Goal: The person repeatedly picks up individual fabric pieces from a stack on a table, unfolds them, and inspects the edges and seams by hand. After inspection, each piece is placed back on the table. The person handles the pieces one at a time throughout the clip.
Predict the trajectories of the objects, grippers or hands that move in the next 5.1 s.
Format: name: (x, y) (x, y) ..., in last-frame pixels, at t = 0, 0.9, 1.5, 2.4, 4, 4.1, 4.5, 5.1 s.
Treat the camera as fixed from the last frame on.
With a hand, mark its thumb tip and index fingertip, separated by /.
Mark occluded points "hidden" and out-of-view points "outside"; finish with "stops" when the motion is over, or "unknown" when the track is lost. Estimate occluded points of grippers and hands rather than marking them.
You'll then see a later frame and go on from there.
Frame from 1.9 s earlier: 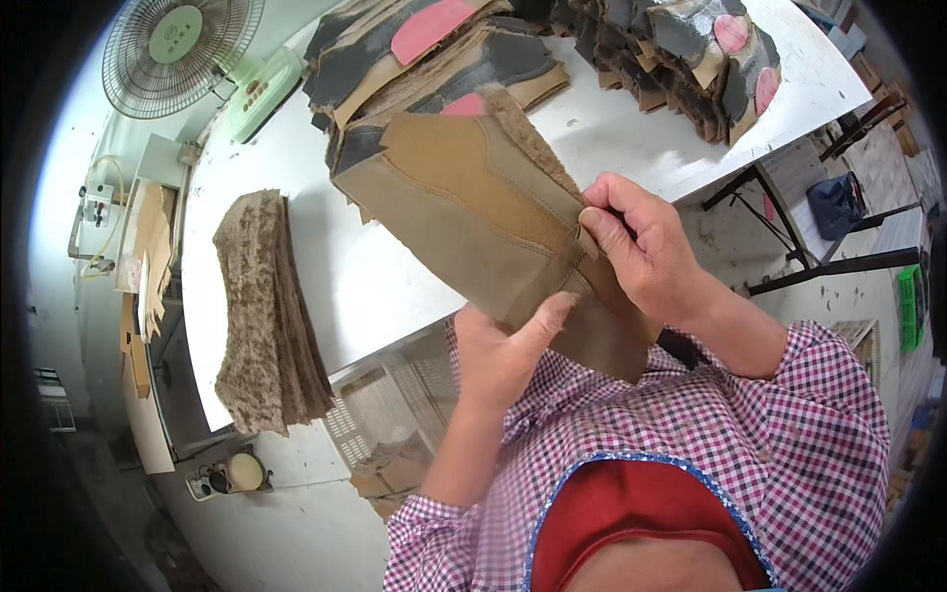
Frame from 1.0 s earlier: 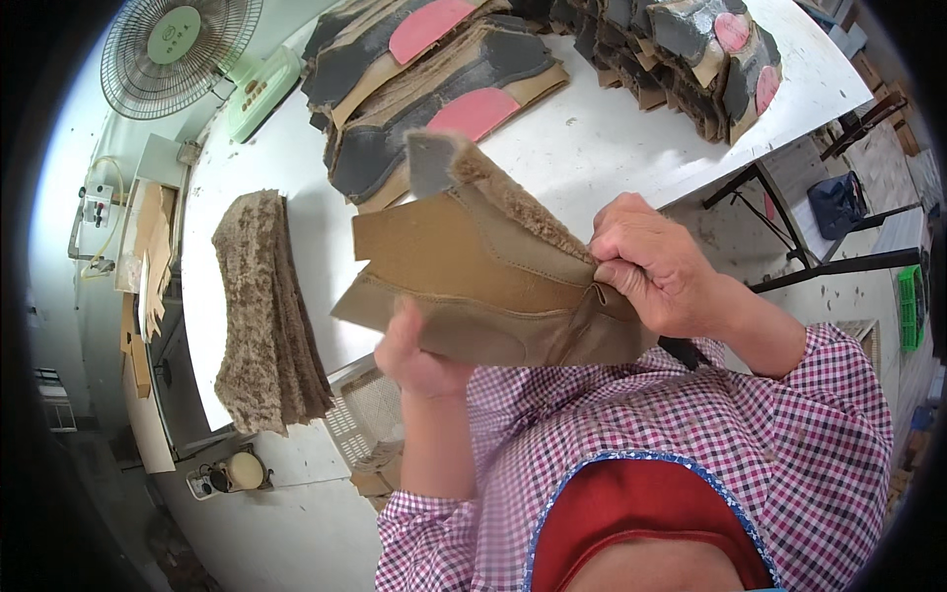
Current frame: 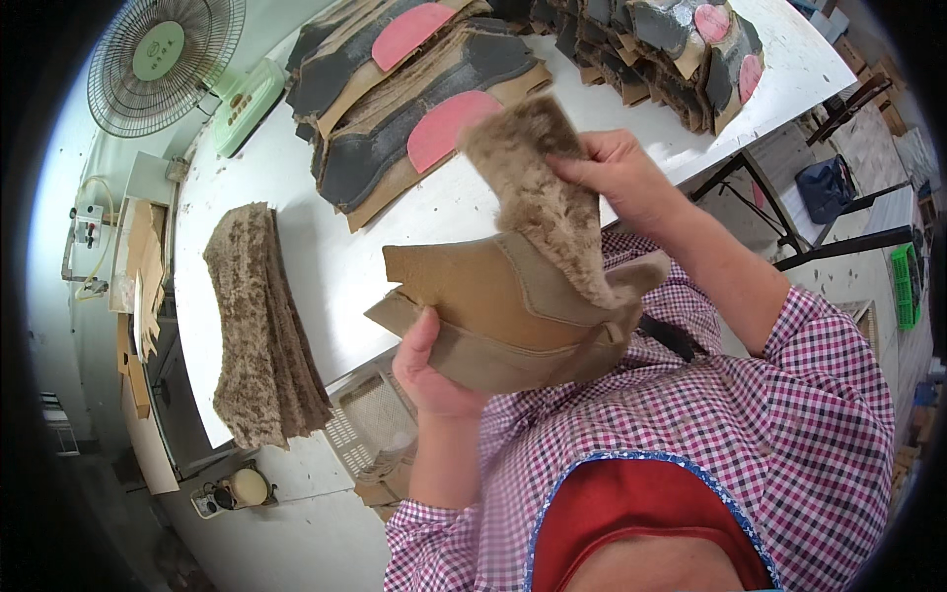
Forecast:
tan leather boot upper with mottled fur lining: (511, 296) (497, 312) (494, 302) (504, 307) (478, 255) (480, 255) (459, 262) (446, 254)
left hand: (410, 315)/(435, 261) (402, 322)/(429, 263) (420, 322)/(444, 264) (462, 319)/(488, 266) (504, 383)/(500, 315) (506, 385)/(502, 319) (518, 346)/(505, 322) (492, 346)/(474, 275)
right hand: (544, 169)/(533, 176) (565, 313)/(568, 279) (566, 302)/(577, 276) (566, 289)/(582, 278) (602, 165)/(586, 179) (598, 164)/(585, 178) (578, 161)/(575, 164) (579, 296)/(584, 265)

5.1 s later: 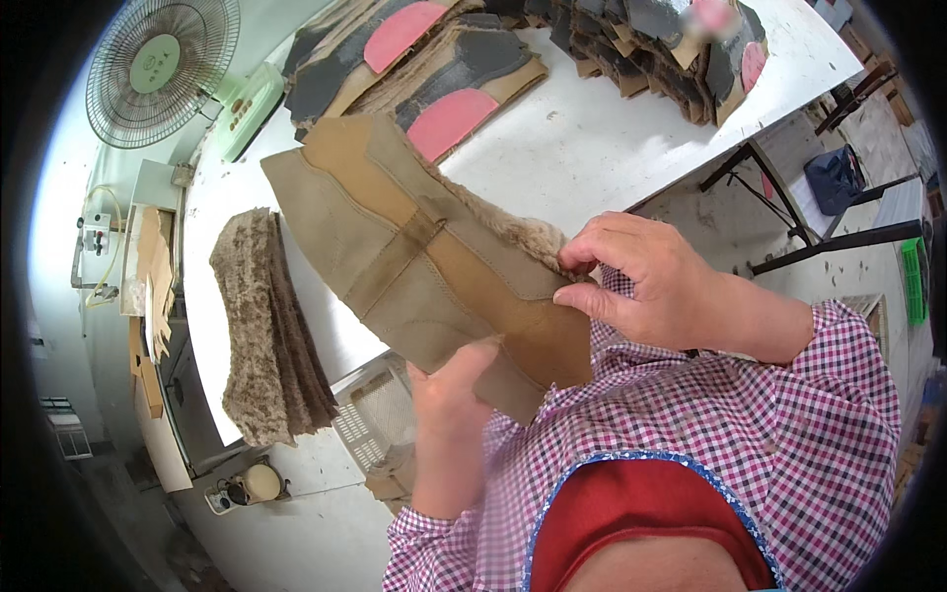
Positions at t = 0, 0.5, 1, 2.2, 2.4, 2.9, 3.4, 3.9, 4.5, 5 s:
tan leather boot upper with mottled fur lining: (436, 259) (448, 246) (435, 238) (464, 211) (473, 210) (518, 211) (503, 132) (529, 215) (529, 220) (547, 212)
left hand: (485, 350)/(467, 279) (512, 318)/(481, 265) (526, 313)/(479, 263) (575, 314)/(549, 279) (587, 317)/(563, 286) (597, 326)/(578, 299) (428, 251)/(417, 217) (540, 272)/(505, 256) (415, 236)/(408, 243) (403, 244)/(379, 212)
right hand: (573, 298)/(576, 267) (584, 303)/(589, 292) (577, 302)/(592, 287) (574, 251)/(568, 253) (566, 217)/(561, 223) (564, 98)/(557, 109) (570, 26)/(542, 55) (552, 215)/(529, 176) (561, 230)/(535, 176) (486, 331)/(454, 254)

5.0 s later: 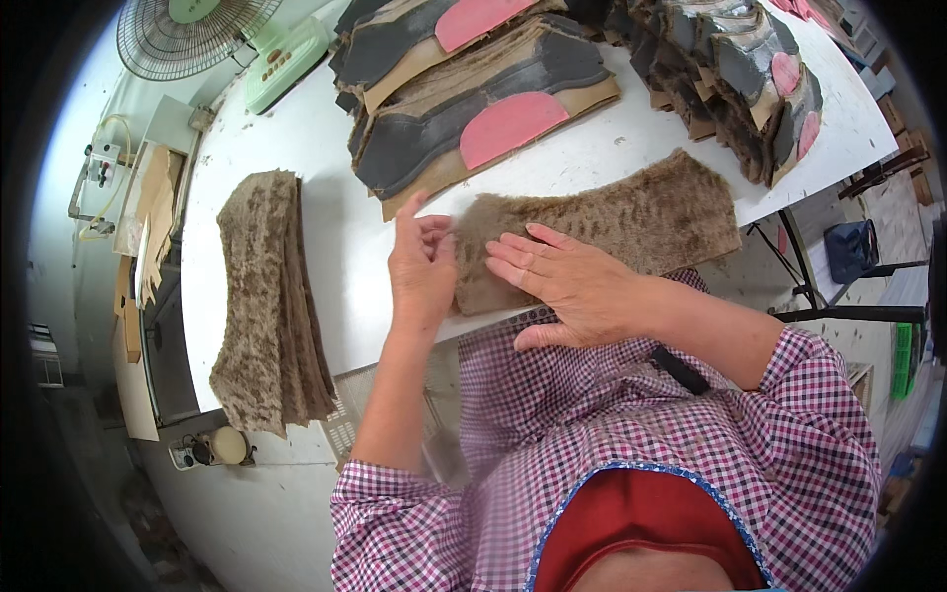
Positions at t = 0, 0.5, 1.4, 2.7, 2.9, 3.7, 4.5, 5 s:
tan leather boot upper with mottled fur lining: (599, 234) (598, 233) (248, 305) stops
tan leather boot upper with brown fur lining: hidden hidden hidden (464, 68) (464, 68) (479, 82) (507, 232) (520, 163)
bundle of gray and tan uppers with pink patches: (444, 30) (444, 30) (444, 30) (452, 36) (462, 34) (469, 32) (502, 186) (513, 130)
long overlapping pile of dark fur-lined uppers: (722, 74) (722, 74) (722, 74) (722, 74) (733, 36) (720, 28) stops
left hand: (444, 236)/(425, 196) (574, 223)/(560, 180) (236, 304)/(230, 308) (385, 149)/(367, 141) (388, 144)/(364, 135) (400, 86)/(388, 73) (391, 270)/(387, 254) (418, 201)/(389, 177)
right hand: (523, 342)/(502, 257) (591, 239)/(593, 182) (687, 179)/(685, 153) (628, 130)/(639, 113) (659, 104)/(653, 69) (532, 79)/(517, 86) (647, 271)/(639, 260) (608, 235)/(595, 220)

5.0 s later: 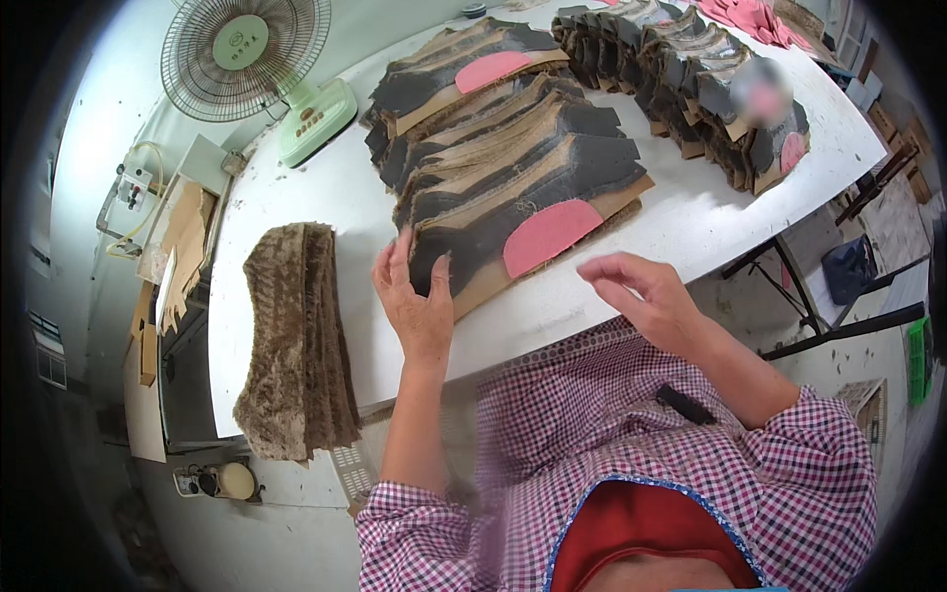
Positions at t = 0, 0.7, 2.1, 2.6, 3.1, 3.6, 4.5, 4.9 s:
tan leather boot upper with brown fur lining: (525, 225) (559, 263) (550, 322) (552, 321) (548, 312) (557, 318) (569, 340) (565, 351)
bundle of gray and tan uppers with pink patches: (515, 200) (535, 186) stops
left hand: (437, 260)/(411, 239) (530, 241)/(524, 219) (515, 363)/(540, 316) (532, 363)/(558, 310) (533, 374)/(560, 322) (545, 352)/(567, 313) (502, 345)/(528, 292) (505, 377)/(532, 315)
right hand: (599, 285)/(589, 273) (577, 260)/(567, 248) (621, 264)/(610, 270) (637, 268)/(639, 248) (631, 332)/(630, 314) (635, 319)/(634, 315) (607, 231)/(561, 241) (587, 265)/(575, 266)

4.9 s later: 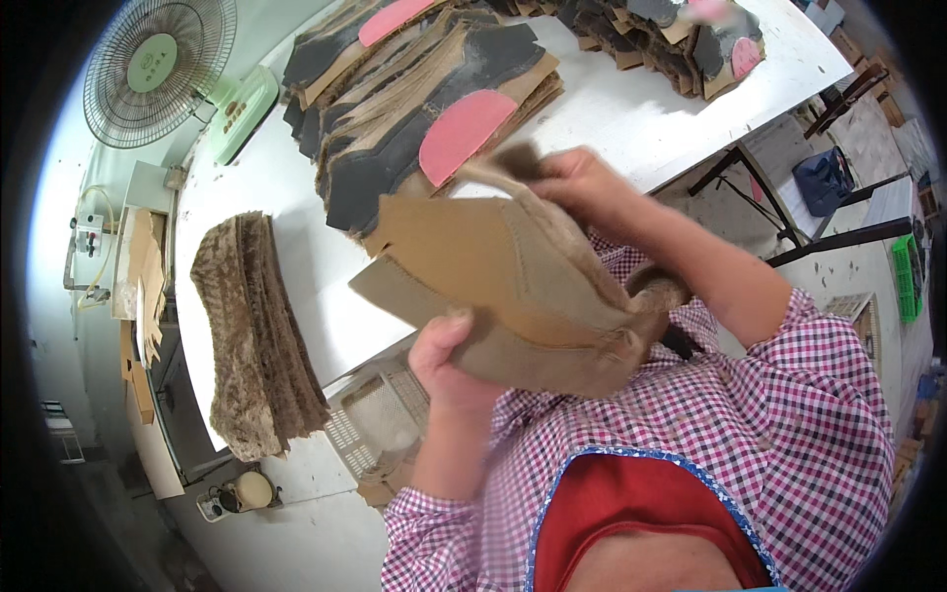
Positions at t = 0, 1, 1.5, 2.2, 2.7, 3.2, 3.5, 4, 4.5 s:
tan leather boot upper with brown fur lining: (511, 289) (478, 294) (493, 293) (509, 306) (483, 191) (476, 255) (482, 263) (467, 271) (434, 257)
left hand: (438, 327)/(460, 254) (421, 330)/(448, 256) (465, 317)/(487, 258) (497, 322)/(506, 262) (486, 343)/(507, 266) (545, 346)/(539, 296) (503, 379)/(497, 294) (505, 363)/(473, 286) (493, 354)/(474, 281)
right hand: (519, 190)/(508, 194) (568, 298)/(566, 273) (557, 282)/(565, 259) (556, 268)/(576, 258) (561, 97)/(560, 126) (538, 184)/(512, 217) (568, 172)/(549, 180) (545, 178)/(545, 173) (577, 301)/(580, 267)

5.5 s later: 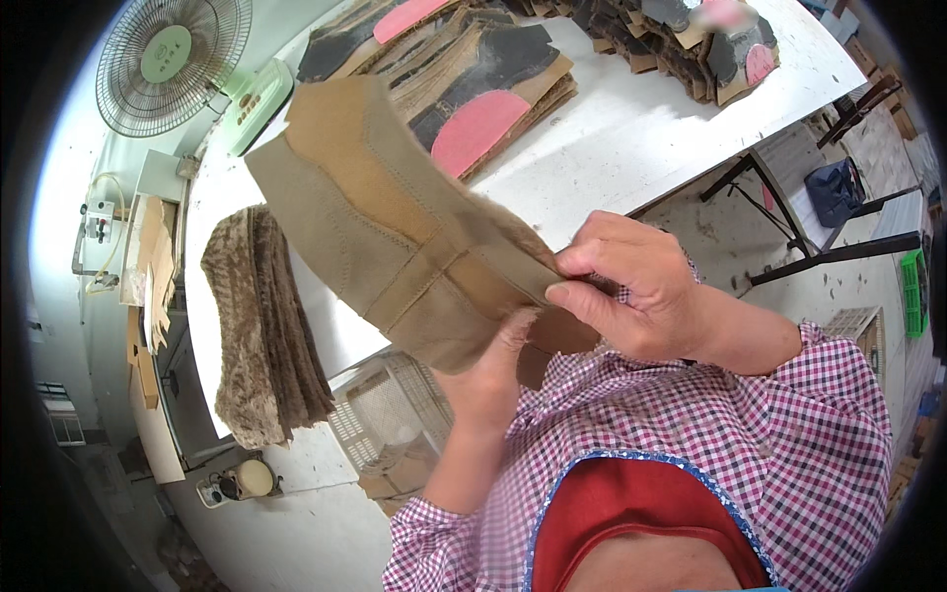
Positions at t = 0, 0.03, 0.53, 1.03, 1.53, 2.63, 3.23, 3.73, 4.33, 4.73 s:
tan leather boot upper with brown fur lining: (422, 237) (422, 236) (426, 223) (473, 220) (531, 210) (542, 219) (559, 207) (559, 208) (578, 206) (585, 204)
left hand: (527, 313)/(483, 270) (529, 313)/(486, 272) (555, 326)/(521, 293) (590, 332)/(563, 300) (607, 334)/(586, 305) (507, 289)/(505, 271) (510, 287)/(515, 271) (471, 304)/(472, 285) (545, 221)/(545, 191) (555, 235)/(553, 192)
right hand: (560, 298)/(573, 281) (558, 295)/(571, 278) (557, 290)/(576, 280) (563, 238)/(581, 241) (568, 78)/(563, 101) (587, 175)/(592, 142) (522, 242)/(473, 216) (533, 263)/(486, 239) (687, 189)/(660, 154) (658, 112)/(652, 140)

